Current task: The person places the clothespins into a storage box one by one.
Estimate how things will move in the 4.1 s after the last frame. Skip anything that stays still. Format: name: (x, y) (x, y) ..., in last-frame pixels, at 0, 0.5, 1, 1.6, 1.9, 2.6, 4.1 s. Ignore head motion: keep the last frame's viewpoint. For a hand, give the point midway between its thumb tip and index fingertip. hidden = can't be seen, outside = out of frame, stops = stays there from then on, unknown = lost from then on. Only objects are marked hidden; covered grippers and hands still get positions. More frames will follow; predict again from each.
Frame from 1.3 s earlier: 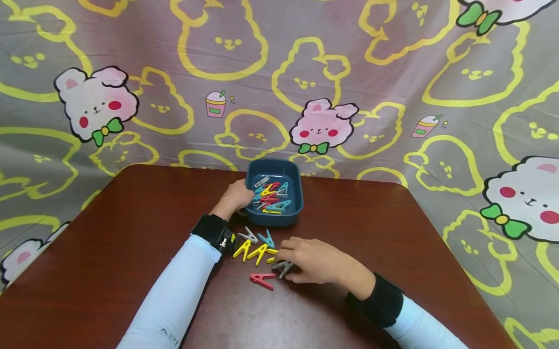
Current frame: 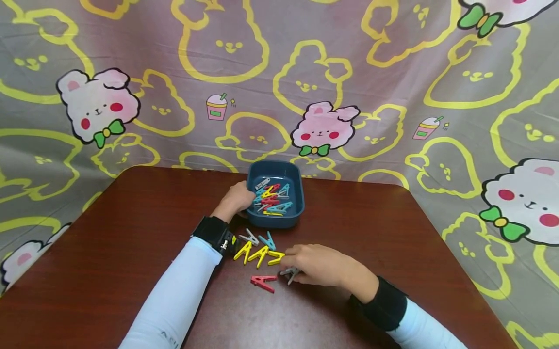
gray clothespin: (290, 274) (294, 265) (296, 206) (283, 191) (283, 195) stops
right hand: (288, 280) (291, 270) (291, 212) (284, 187) (285, 192) (285, 195) (286, 224)

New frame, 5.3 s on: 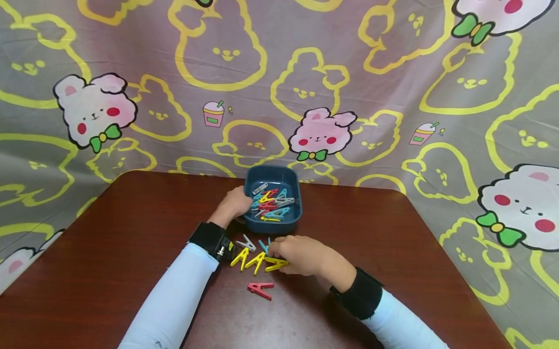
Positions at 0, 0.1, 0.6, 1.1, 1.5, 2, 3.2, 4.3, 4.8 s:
yellow clothespin: (277, 264) (276, 264) (276, 265) (278, 266) (279, 263) (284, 231) (287, 208) (288, 213) (290, 213)
right hand: (274, 268) (275, 267) (273, 269) (274, 270) (276, 268) (280, 236) (284, 208) stops

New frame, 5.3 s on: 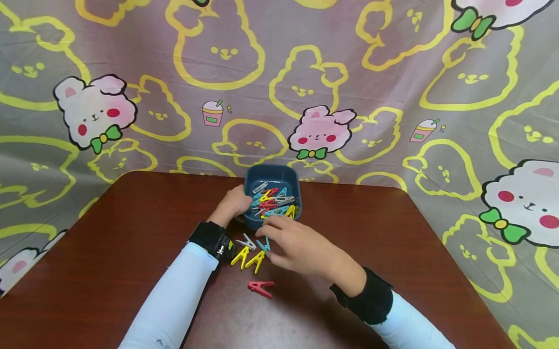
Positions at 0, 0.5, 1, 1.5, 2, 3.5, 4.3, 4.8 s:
red clothespin: (259, 287) (259, 287) (257, 288) (258, 288) (258, 288) (276, 196) (277, 177) (277, 187)
right hand: (262, 248) (253, 281) (254, 293) (256, 295) (256, 295) (277, 201) (278, 179) (278, 181)

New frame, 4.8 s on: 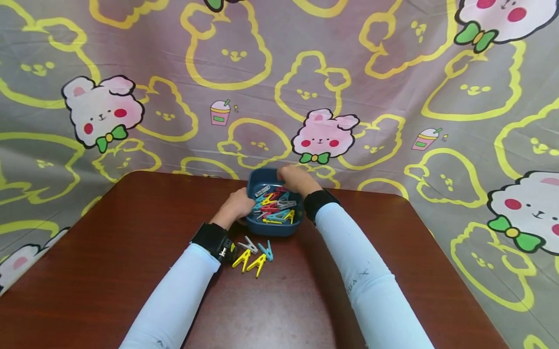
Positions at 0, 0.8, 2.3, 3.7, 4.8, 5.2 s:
right hand: (281, 184) (283, 181) (263, 240) (269, 260) stops

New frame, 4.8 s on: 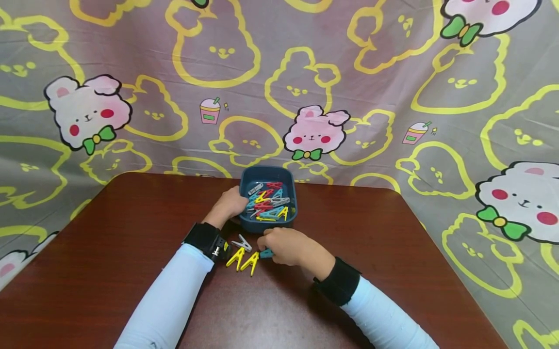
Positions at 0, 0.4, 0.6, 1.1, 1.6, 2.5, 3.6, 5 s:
blue clothespin: (266, 254) (266, 254) (264, 249) (263, 245) (269, 179) (252, 203) stops
right hand: (267, 258) (266, 257) (264, 253) (260, 250) (268, 185) (256, 213) (256, 203) (247, 273)

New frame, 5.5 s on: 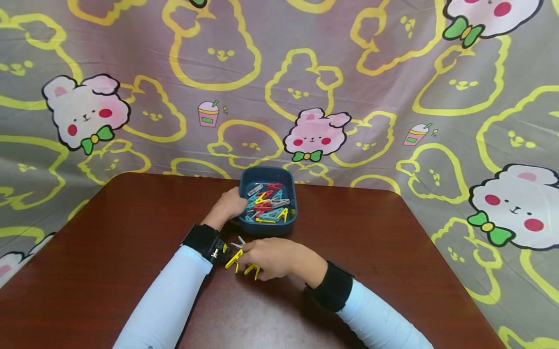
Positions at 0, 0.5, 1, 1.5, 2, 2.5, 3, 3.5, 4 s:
yellow clothespin: (252, 269) (254, 272) (254, 271) (254, 272) (254, 271) (256, 261) (267, 196) (269, 177) (266, 188)
right hand: (248, 277) (249, 279) (250, 280) (250, 279) (249, 278) (250, 270) (264, 200) (268, 178) (268, 182)

